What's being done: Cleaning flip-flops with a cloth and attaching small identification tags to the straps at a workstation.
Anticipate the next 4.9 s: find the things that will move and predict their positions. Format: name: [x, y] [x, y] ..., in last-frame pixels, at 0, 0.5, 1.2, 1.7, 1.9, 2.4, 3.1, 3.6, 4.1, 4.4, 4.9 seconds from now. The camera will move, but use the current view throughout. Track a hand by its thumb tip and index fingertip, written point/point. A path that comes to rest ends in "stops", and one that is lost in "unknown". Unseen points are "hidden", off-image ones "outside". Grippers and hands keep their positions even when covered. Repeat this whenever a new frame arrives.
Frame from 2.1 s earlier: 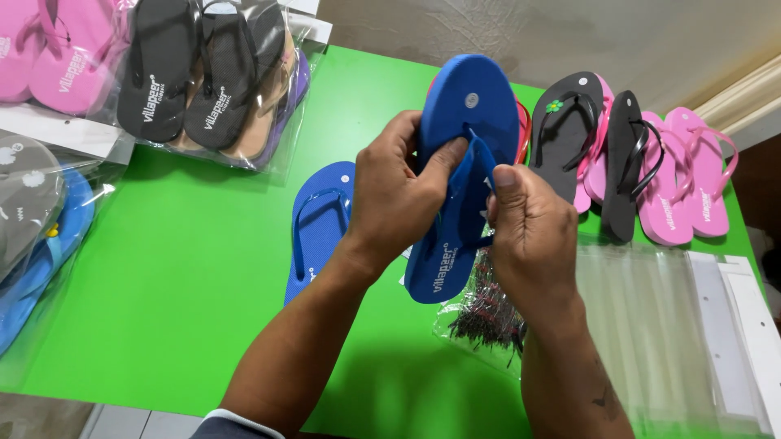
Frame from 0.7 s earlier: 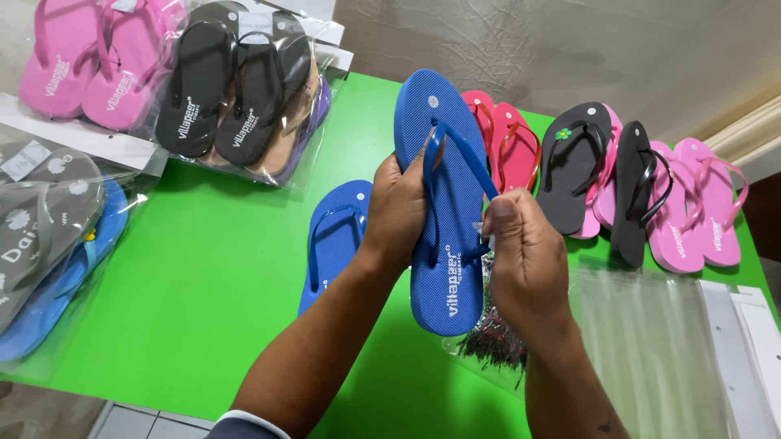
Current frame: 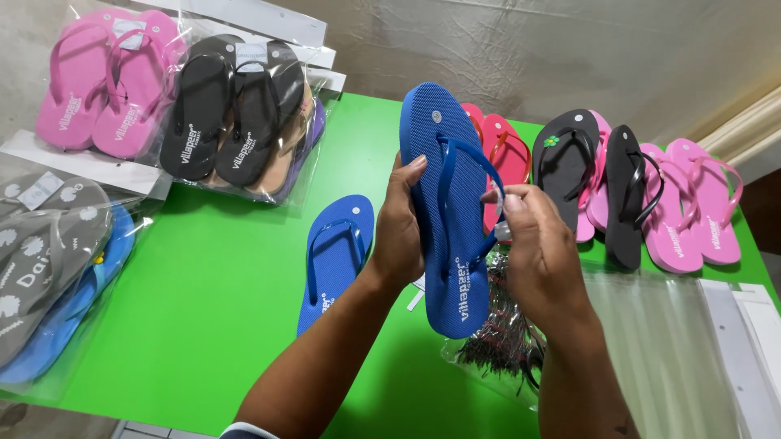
blue flip-flop (right foot): [447, 212] [461, 210] [452, 209] [421, 205] [441, 217] [456, 225] [402, 186] [397, 185] [415, 189] [458, 235] [459, 245]
crumpled white cloth: [502, 230] [505, 193] [487, 213] [433, 243] [495, 193] [474, 203] [411, 236] [407, 259] [428, 269] [585, 187] [542, 176]
left hand: [420, 154]/[434, 135] [463, 174]/[464, 136] [460, 170]/[457, 132] [395, 139]/[419, 135] [445, 149]/[470, 156] [454, 158]/[488, 156] [358, 125]/[385, 121] [348, 121]/[380, 112] [372, 129]/[395, 122] [464, 170]/[501, 176] [470, 179]/[496, 173]
right hand: [513, 191]/[485, 201] [521, 197]/[509, 168] [514, 200]/[487, 193] [432, 259]/[423, 238] [500, 204]/[518, 169] [478, 216]/[478, 187] [418, 253]/[410, 229] [431, 283]/[414, 264] [444, 289]/[426, 276] [578, 191]/[605, 172] [532, 184]/[547, 165]

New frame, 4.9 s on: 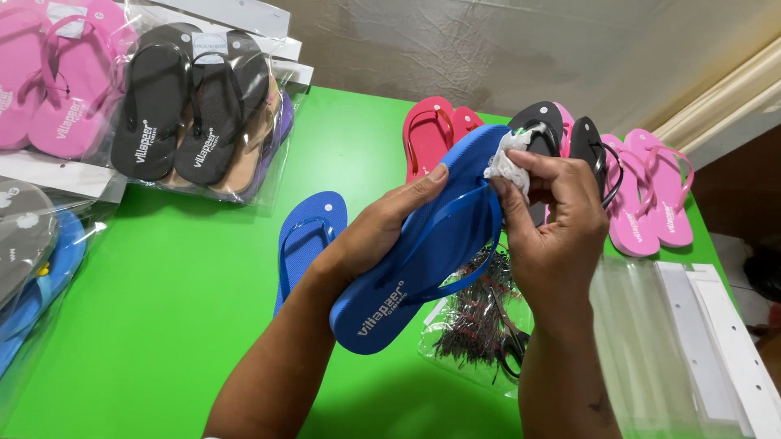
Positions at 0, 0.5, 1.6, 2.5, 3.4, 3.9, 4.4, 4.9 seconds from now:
blue flip-flop (right foot): [430, 239] [414, 223] [421, 218] [393, 194] [367, 180] [373, 183] [372, 185] [383, 188]
crumpled white cloth: [509, 167] [476, 186] [496, 197] [408, 220] [378, 260] [454, 200] [444, 210] [422, 234]
left hand: [438, 171]/[464, 165] [404, 147]/[421, 137] [403, 143]/[447, 147] [363, 127]/[389, 117] [324, 121]/[346, 108] [313, 116]/[351, 108] [316, 119]/[351, 109] [352, 123]/[382, 107]
right hand: [499, 175]/[513, 156] [464, 197]/[474, 178] [495, 208]/[514, 180] [410, 240]/[403, 210] [382, 278]/[373, 261] [452, 214]/[455, 191] [441, 226]/[440, 206] [422, 248]/[416, 226]

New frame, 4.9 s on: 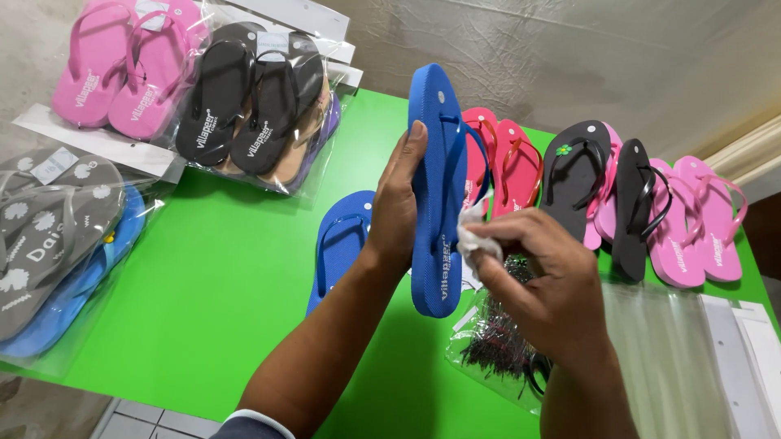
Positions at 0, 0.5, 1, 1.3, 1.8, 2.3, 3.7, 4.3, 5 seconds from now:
blue flip-flop (right foot): [438, 191] [453, 197] [455, 197] [444, 193] [444, 195] [477, 210] [432, 176] [492, 226] [500, 228]
crumpled white cloth: [476, 239] [538, 211] [478, 234] [441, 259] [458, 286] [594, 218] [612, 266] [520, 308] [520, 308]
left hand: [420, 126]/[444, 114] [413, 132]/[434, 121] [441, 139]/[455, 124] [429, 132]/[441, 120] [438, 134]/[453, 120] [494, 171]/[486, 127] [420, 128]/[435, 103] [437, 168]/[444, 156] [336, 237]/[318, 202]
right hand: [475, 252]/[471, 231] [539, 220]/[548, 199] [481, 252]/[486, 231] [446, 275]/[435, 258] [489, 311]/[466, 292] [625, 233]/[613, 214] [602, 225]/[606, 267] [532, 245]/[560, 178] [528, 235]/[554, 185]

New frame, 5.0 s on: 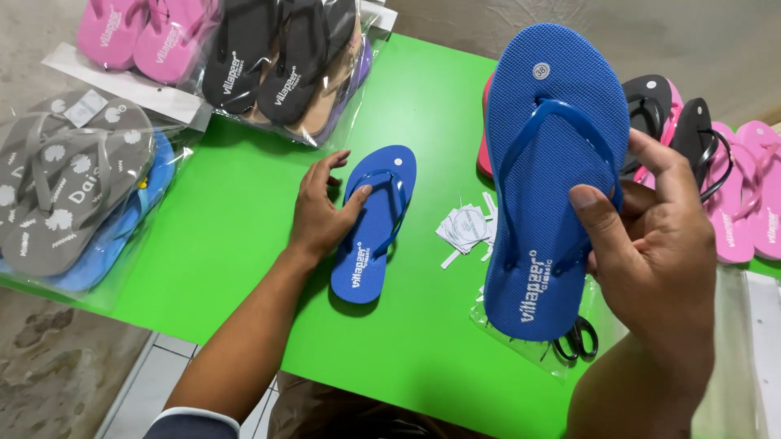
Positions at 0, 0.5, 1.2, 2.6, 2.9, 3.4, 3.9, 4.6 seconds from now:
blue flip-flop (right foot): [552, 183] [450, 245] [429, 251] [423, 260] stops
blue flip-flop (left foot): [373, 224] [360, 241] [366, 257] stops
left hand: [366, 190]/[348, 153] [345, 212]/[362, 185] [360, 210]/[370, 183] [357, 193]/[366, 176] [351, 181]/[352, 153] [568, 353]/[575, 309] [558, 323]/[558, 277] [556, 325]/[560, 277]
right hand: [584, 191]/[617, 138] [473, 241]/[496, 207] [446, 251]/[458, 228] [444, 263]/[445, 237] [453, 248]/[470, 223] [593, 222]/[587, 221] [571, 233]/[574, 231] [571, 232]/[575, 231]

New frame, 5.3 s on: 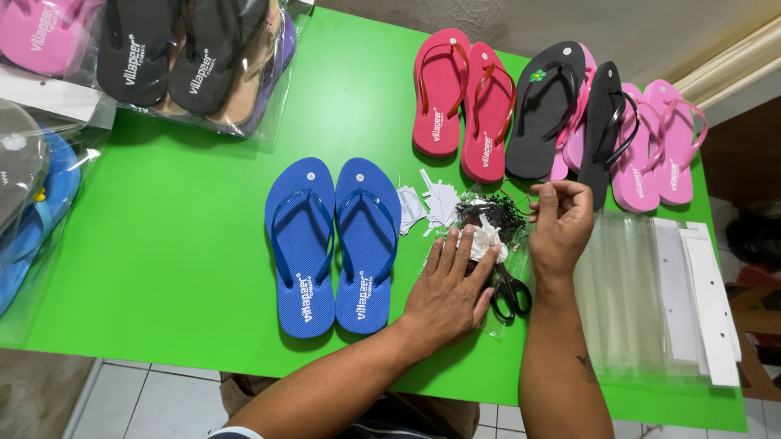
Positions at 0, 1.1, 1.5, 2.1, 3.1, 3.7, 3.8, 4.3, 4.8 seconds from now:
left hand: [494, 292]/[496, 248] [491, 291]/[504, 252] [504, 285]/[511, 247] [511, 281]/[512, 246] [511, 283]/[508, 254] [511, 285]/[509, 254] stops
right hand: [548, 184]/[552, 186] [511, 192]/[521, 177] [509, 196]/[510, 188] [511, 197]/[513, 192] [505, 192]/[513, 184] [508, 196]/[512, 194] [514, 193]/[514, 193] [497, 193]/[500, 191] [517, 191]/[520, 194]

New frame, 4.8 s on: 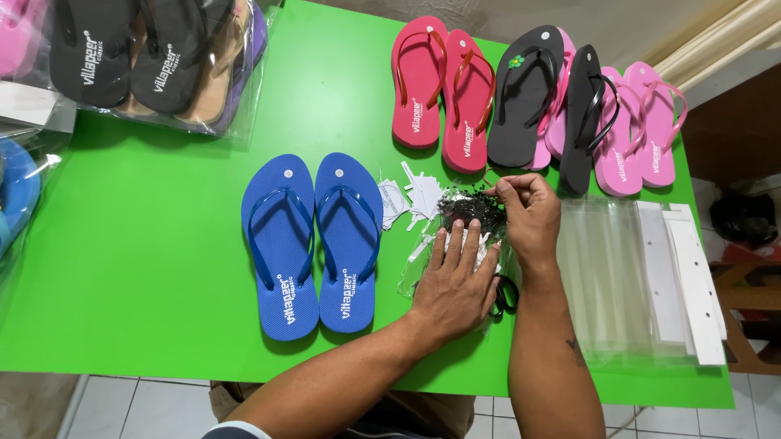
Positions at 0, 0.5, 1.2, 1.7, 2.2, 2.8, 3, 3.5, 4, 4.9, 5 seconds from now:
thin black tag string: hidden [509, 194] [547, 192] [605, 189] [612, 189] [555, 182] [549, 174] [487, 184] [461, 185] [386, 227] [376, 228]
left hand: [498, 280]/[494, 249] [500, 276]/[499, 242] [511, 242]/[502, 210] [513, 245]/[503, 216] [514, 246]/[502, 214] [511, 247]/[508, 207] [512, 246]/[509, 215] [490, 213]/[484, 191] [438, 164]/[435, 166] [296, 234]/[286, 214] [300, 235]/[290, 211]
right hand: [499, 180]/[503, 183] [516, 172]/[522, 172] [565, 170]/[571, 172] [610, 182]/[614, 187] [616, 181]/[618, 188] [558, 185]/[557, 179] [556, 172]/[558, 170] [488, 186]/[500, 174] [478, 188]/[481, 188] [397, 226]/[393, 224] [388, 226]/[385, 223]

